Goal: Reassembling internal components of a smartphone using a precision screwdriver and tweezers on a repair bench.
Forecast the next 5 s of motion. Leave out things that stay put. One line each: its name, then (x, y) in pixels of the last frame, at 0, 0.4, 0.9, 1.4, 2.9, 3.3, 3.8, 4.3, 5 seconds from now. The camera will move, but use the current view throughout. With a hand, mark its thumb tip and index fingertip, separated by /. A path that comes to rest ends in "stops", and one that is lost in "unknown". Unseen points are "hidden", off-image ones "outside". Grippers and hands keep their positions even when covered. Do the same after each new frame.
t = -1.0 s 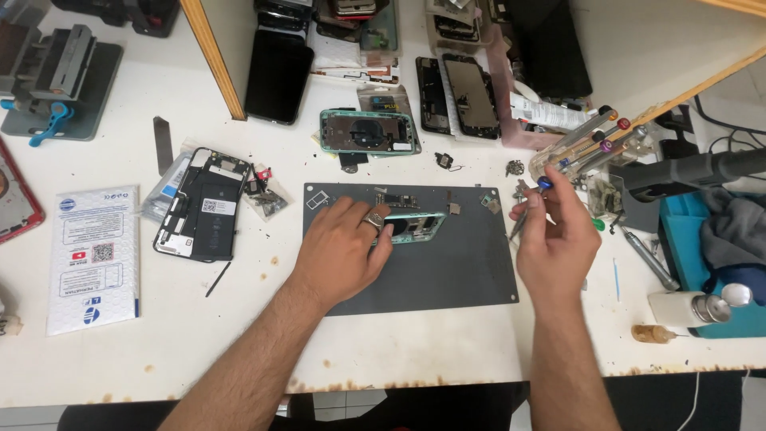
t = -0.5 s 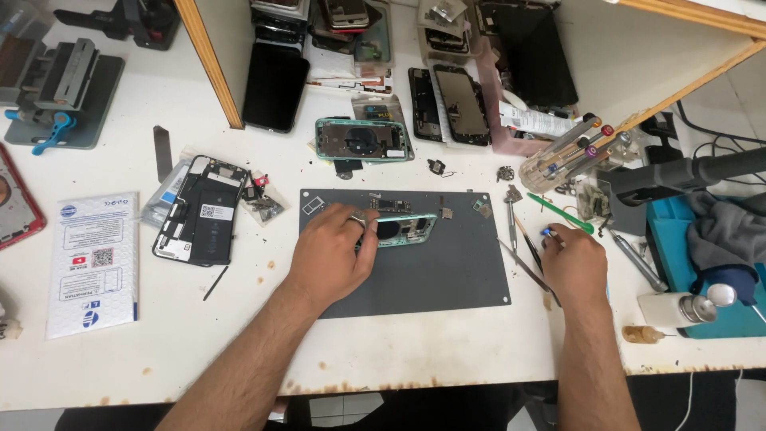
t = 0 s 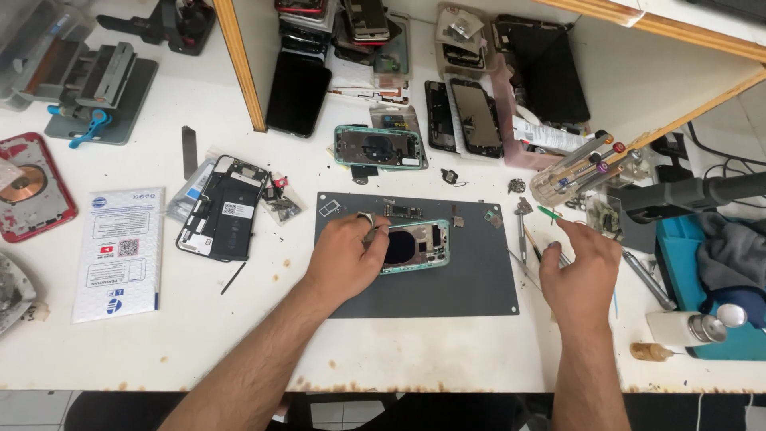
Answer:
mint green phone housing with camera holes: (405, 247) (398, 251) (395, 267) (393, 267) (392, 273) stops
mint green phone housing with flex cables: (379, 147) (379, 147) (379, 147) (379, 147) (381, 138) (407, 178) (398, 220) stops
left hand: (380, 228)/(387, 225) (372, 229)/(380, 230) (388, 251)/(384, 246) (383, 253)/(384, 243) (390, 301)/(378, 264) (326, 194)/(328, 221) (340, 186)/(385, 190) (343, 179)/(381, 197) (348, 205)/(380, 205)
right hand: (559, 248)/(561, 221) (466, 261)/(456, 233) unknown

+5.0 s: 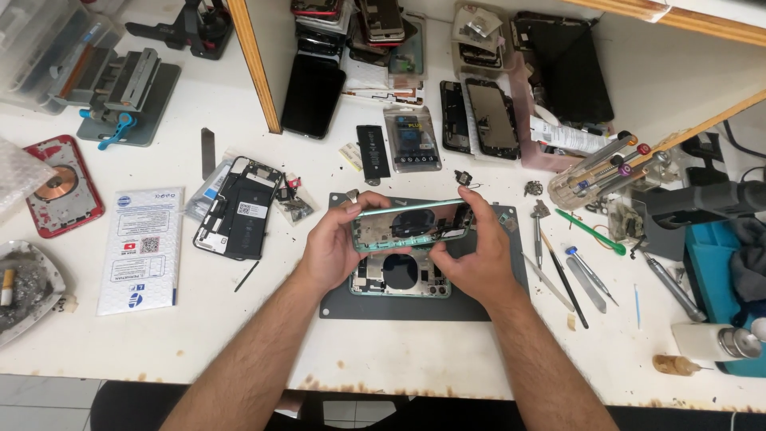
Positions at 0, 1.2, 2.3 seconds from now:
mint green phone housing with flex cables: (410, 225) (407, 225) (436, 225)
left hand: (356, 206)/(388, 207) (348, 192)/(383, 196) (360, 190)/(406, 203)
right hand: (445, 241)/(464, 188) (435, 252)/(462, 183) (512, 191)/(468, 182)

